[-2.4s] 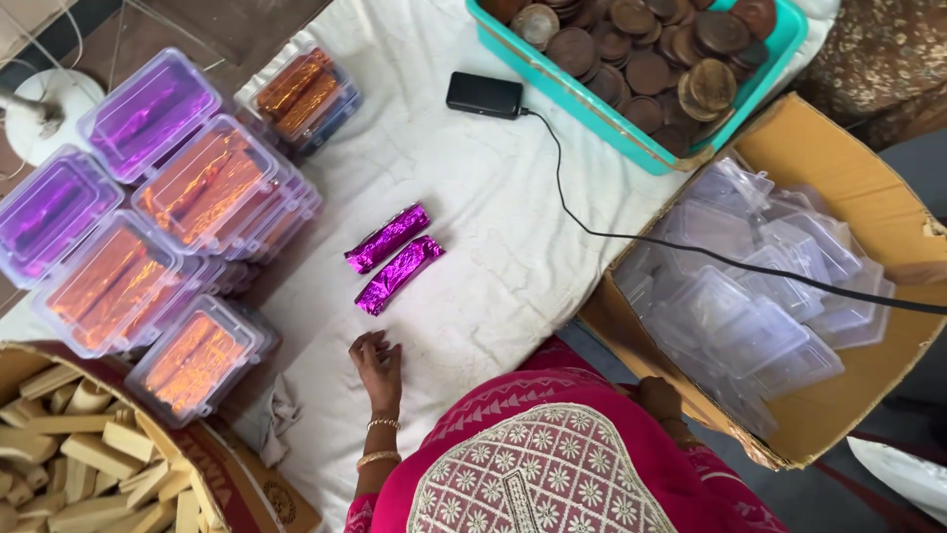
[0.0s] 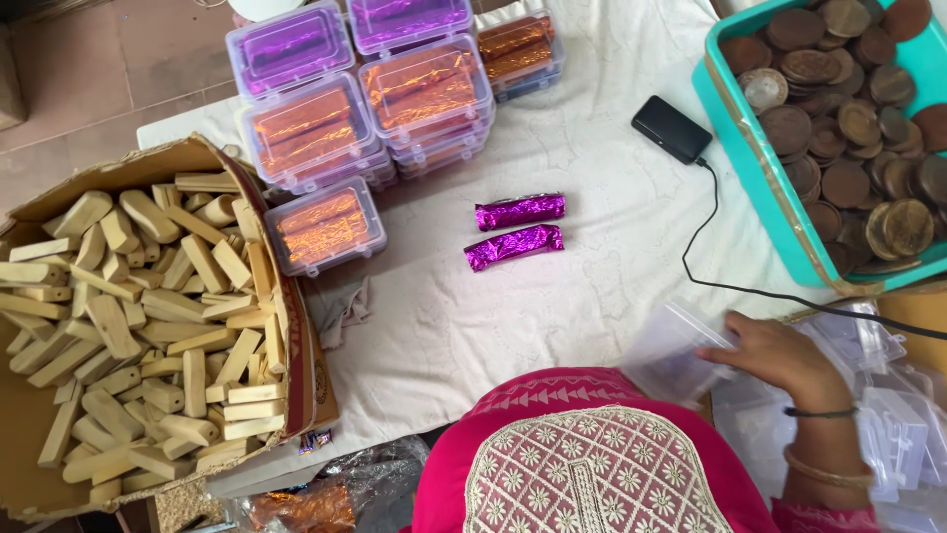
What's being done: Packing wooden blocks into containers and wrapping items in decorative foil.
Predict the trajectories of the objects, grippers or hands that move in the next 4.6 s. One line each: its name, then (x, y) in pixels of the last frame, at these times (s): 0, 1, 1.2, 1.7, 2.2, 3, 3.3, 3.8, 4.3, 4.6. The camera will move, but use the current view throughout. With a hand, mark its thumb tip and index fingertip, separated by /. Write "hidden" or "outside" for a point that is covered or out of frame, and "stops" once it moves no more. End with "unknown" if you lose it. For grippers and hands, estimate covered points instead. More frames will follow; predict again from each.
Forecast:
clear plastic box with hinged lid: (678, 352) (535, 303) (526, 306) (527, 307) (527, 306) (538, 297) (537, 295) (544, 300) (551, 296) (539, 306)
small white wiping cloth: (345, 312) (358, 303) (451, 307) (553, 262) (566, 260) (588, 272) (585, 273) (609, 272) (497, 304) (558, 275)
left hand: (440, 514)/(442, 517) (363, 332)/(365, 314) (443, 333)/(445, 320) (523, 355)/(500, 295) (522, 356)/(493, 291) (532, 350)/(500, 293) (523, 331)/(506, 300) (477, 289)/(491, 288) stops
right hand: (700, 357)/(736, 342) (577, 298)/(587, 290) (569, 296)/(565, 281) (548, 304)/(547, 279) (548, 309)/(546, 278) (594, 280)/(593, 262) (585, 284)/(588, 263) (609, 279)/(619, 264) (517, 326)/(502, 312) (567, 282)/(559, 270)

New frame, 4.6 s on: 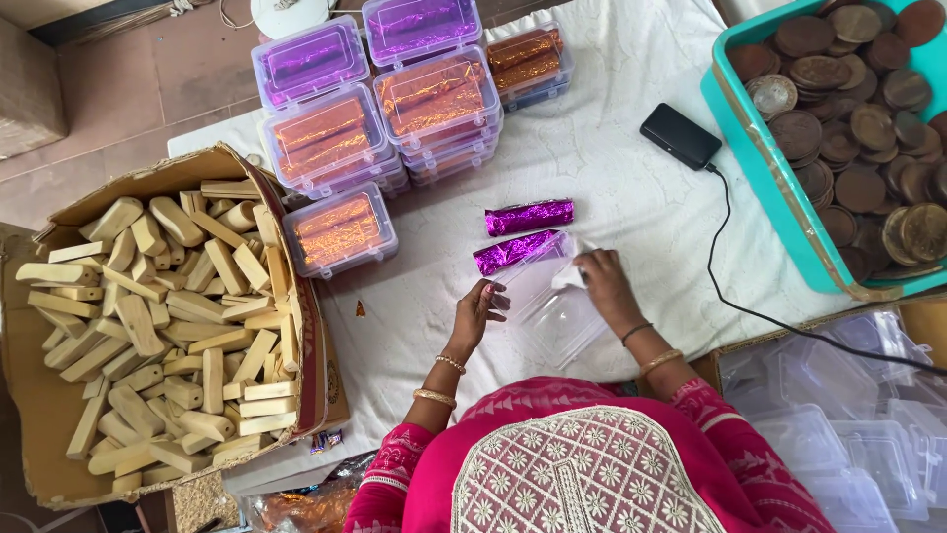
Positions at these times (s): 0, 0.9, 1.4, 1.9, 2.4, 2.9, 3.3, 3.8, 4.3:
clear plastic box with hinged lid: (550, 303) (560, 298) (561, 299) (562, 299) (571, 292) (622, 253) (623, 240) (621, 231) (620, 229)
small white wiping cloth: (571, 274) (558, 332) (529, 318) (478, 330) (348, 319) (354, 325) stops
left hand: (491, 284)/(504, 290) (497, 280)/(501, 283) (532, 319)/(528, 293) (459, 333)/(467, 331) (388, 318)/(396, 307) (489, 272)/(487, 254) (508, 270)/(498, 252) (513, 279)/(504, 261) (506, 289)/(508, 260)
right hand: (579, 280)/(572, 269) (561, 357)/(561, 328) (553, 352)/(553, 344) (547, 337)/(543, 324) (621, 303)/(625, 288) (664, 265)/(667, 257) (664, 256)/(668, 244) (660, 251)/(667, 241) (657, 290)/(661, 294)

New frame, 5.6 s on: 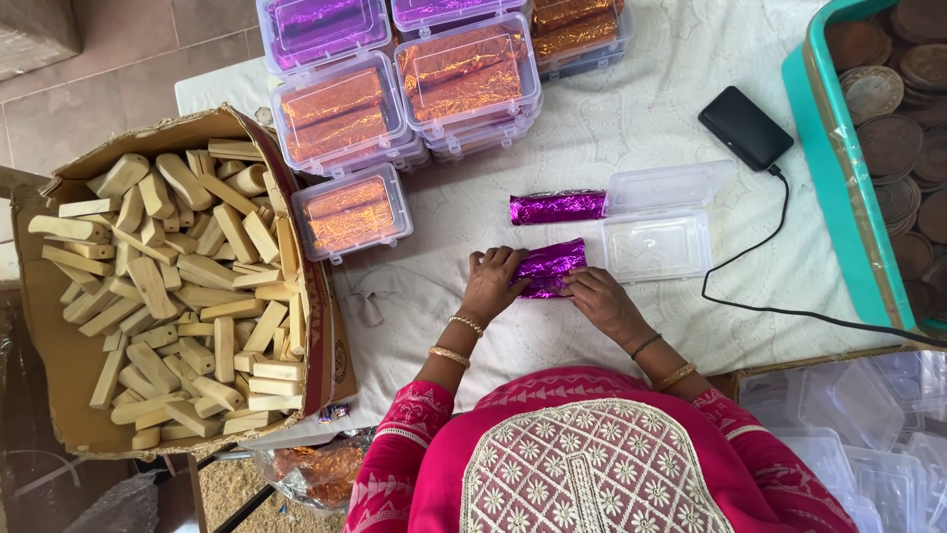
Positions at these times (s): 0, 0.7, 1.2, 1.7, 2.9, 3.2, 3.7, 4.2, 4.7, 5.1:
purple foil-wrapped roll: (546, 269) (543, 269) (539, 271) (535, 256) (532, 250) (533, 248) (534, 245) (539, 242) (533, 251) (540, 265)
left hand: (528, 279)/(524, 254) (526, 270)/(527, 241) (518, 276)/(528, 249) (517, 273)/(518, 263) (507, 266)/(505, 256) (498, 251)/(486, 254) (530, 273)/(538, 258) (530, 267)/(536, 239) (531, 271)/(533, 241) (527, 283)/(534, 251)
right hand: (569, 300)/(566, 291) (570, 300)/(570, 290) (569, 301)/(567, 292) (550, 230)/(553, 225) (551, 246)/(561, 241) (551, 241)/(567, 229) (552, 242)/(569, 220) (561, 230)/(574, 206) (558, 253)/(559, 234) (548, 284)/(552, 250)

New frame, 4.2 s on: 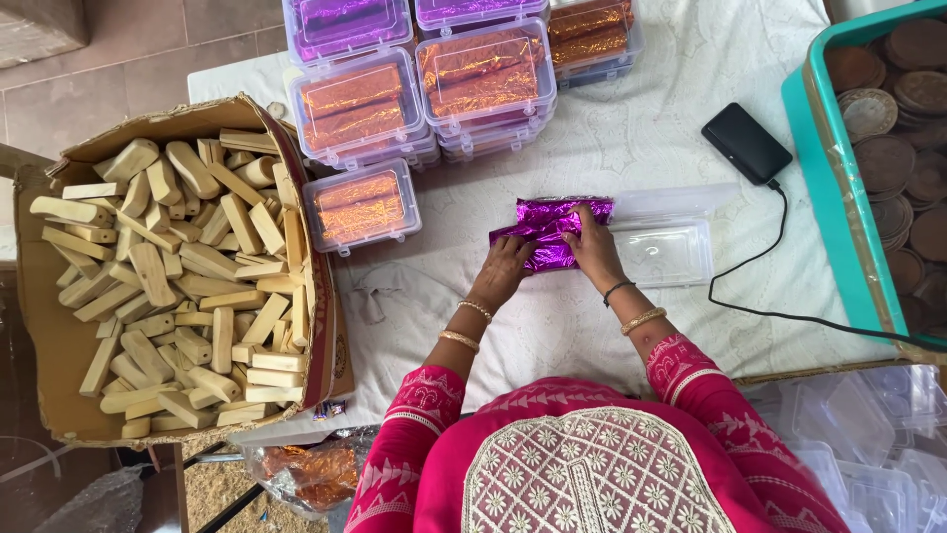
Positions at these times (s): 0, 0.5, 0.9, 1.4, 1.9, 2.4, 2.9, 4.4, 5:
clear plastic box with hinged lid: (664, 240) (664, 240) (664, 240) (664, 240) (664, 240) (664, 240) (664, 240) (637, 242) (629, 250)
purple foil-wrapped roll: (537, 246) (531, 255) (538, 268) (535, 278) (536, 281) (553, 295) (624, 288) (635, 260) (631, 266)
left hand: (529, 270)/(536, 241) (529, 273)/(532, 244) (525, 285)/(533, 253) (523, 298)/(519, 262) (523, 298)/(518, 267) (541, 309)/(535, 278) (602, 301)/(603, 269) (620, 273)/(630, 233) (613, 290)/(619, 250)
right hand: (560, 234)/(574, 211) (557, 256)/(558, 237) (546, 287)/(551, 254) (544, 297)/(554, 265) (545, 295)/(557, 268) (564, 308)/(573, 288) (649, 292)/(642, 284) (649, 258)/(650, 255) (649, 268)/(649, 263)

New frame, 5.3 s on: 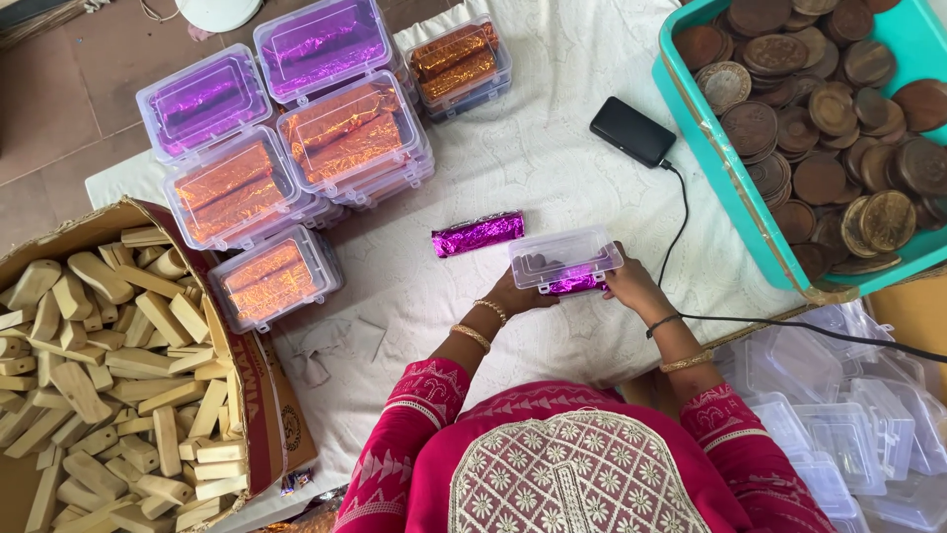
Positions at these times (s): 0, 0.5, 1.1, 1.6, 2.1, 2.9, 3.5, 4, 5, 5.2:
clear plastic box with hinged lid: (565, 262) (564, 262) (563, 265) (567, 269) (570, 273) (564, 273) (527, 247) stops
purple foil-wrapped roll: (571, 278) (573, 282) (569, 283) (566, 290) (524, 264) stops
purple foil-wrapped roll: (478, 234) (478, 234) (478, 234) (478, 234) (478, 234) (491, 236) (437, 274) (513, 268) (525, 236) (527, 237)
left hand: (557, 304)/(559, 265) (558, 305)/(559, 267) (560, 306)/(551, 267) (535, 291)/(548, 276) (528, 300)/(539, 272) (488, 251)/(481, 226) (439, 288)/(430, 271) (496, 290)/(490, 265) (524, 247)/(514, 227) (521, 247)/(513, 224)
right hand: (600, 267)/(604, 257) (603, 270)/(604, 255) (602, 287)/(599, 266) (606, 286)/(602, 265) (609, 282)/(602, 261) (611, 283)/(602, 255) (564, 252)/(571, 221) (549, 205)/(552, 195) (552, 231)/(555, 225) (554, 238)/(546, 226)

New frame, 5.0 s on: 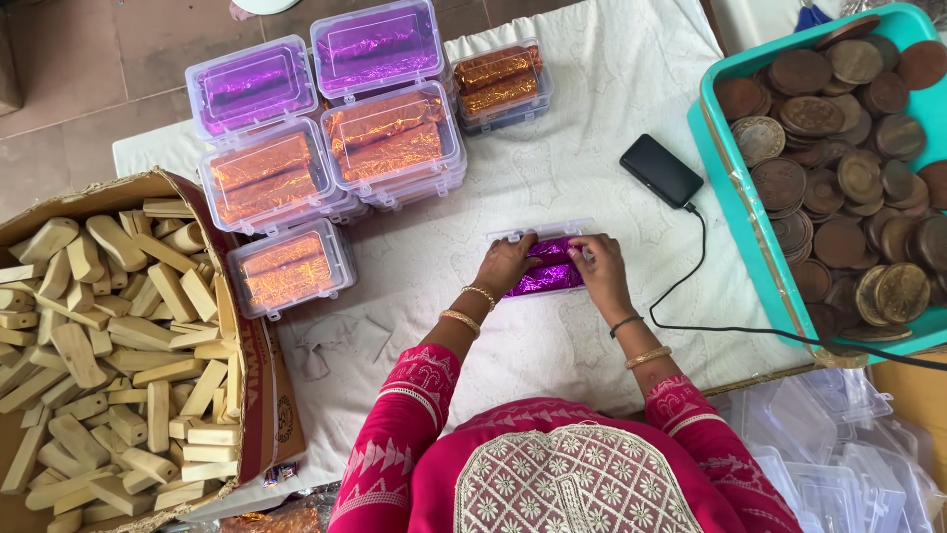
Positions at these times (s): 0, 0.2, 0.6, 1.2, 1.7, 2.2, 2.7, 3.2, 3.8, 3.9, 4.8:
clear plastic box with hinged lid: (543, 261) (541, 260) (541, 261) (540, 261) (541, 260) (545, 258) (545, 257) (535, 287) (470, 314) (468, 314) (466, 323)
purple foil-wrapped roll: (542, 278) (542, 278) (542, 278) (542, 278) (542, 278) (542, 278) (542, 278) (533, 307) (460, 339) (458, 340) (452, 349)
purple foil-wrapped roll: (546, 250) (547, 251) (544, 258) (540, 258) (541, 256) (543, 248) (543, 248) (533, 276) (464, 303) (462, 304) (461, 314)
left hand: (540, 260)/(532, 239) (536, 260)/(531, 236) (518, 265)/(520, 257) (510, 277)/(506, 266) (525, 281)/(506, 253) (504, 284)/(492, 262) (515, 309)/(517, 273) (495, 305)/(483, 282) (439, 337)/(417, 316) (438, 340)/(422, 316) (431, 351)/(421, 320)
right hand: (572, 248)/(576, 243) (572, 255)/(567, 242) (575, 257)/(575, 241) (573, 256)/(571, 239) (575, 255)/(572, 234) (595, 255)/(595, 244) (596, 262)/(590, 253) (573, 300)/(584, 284) (509, 320)/(502, 301) (503, 324)/(498, 304) (504, 350)/(500, 319)

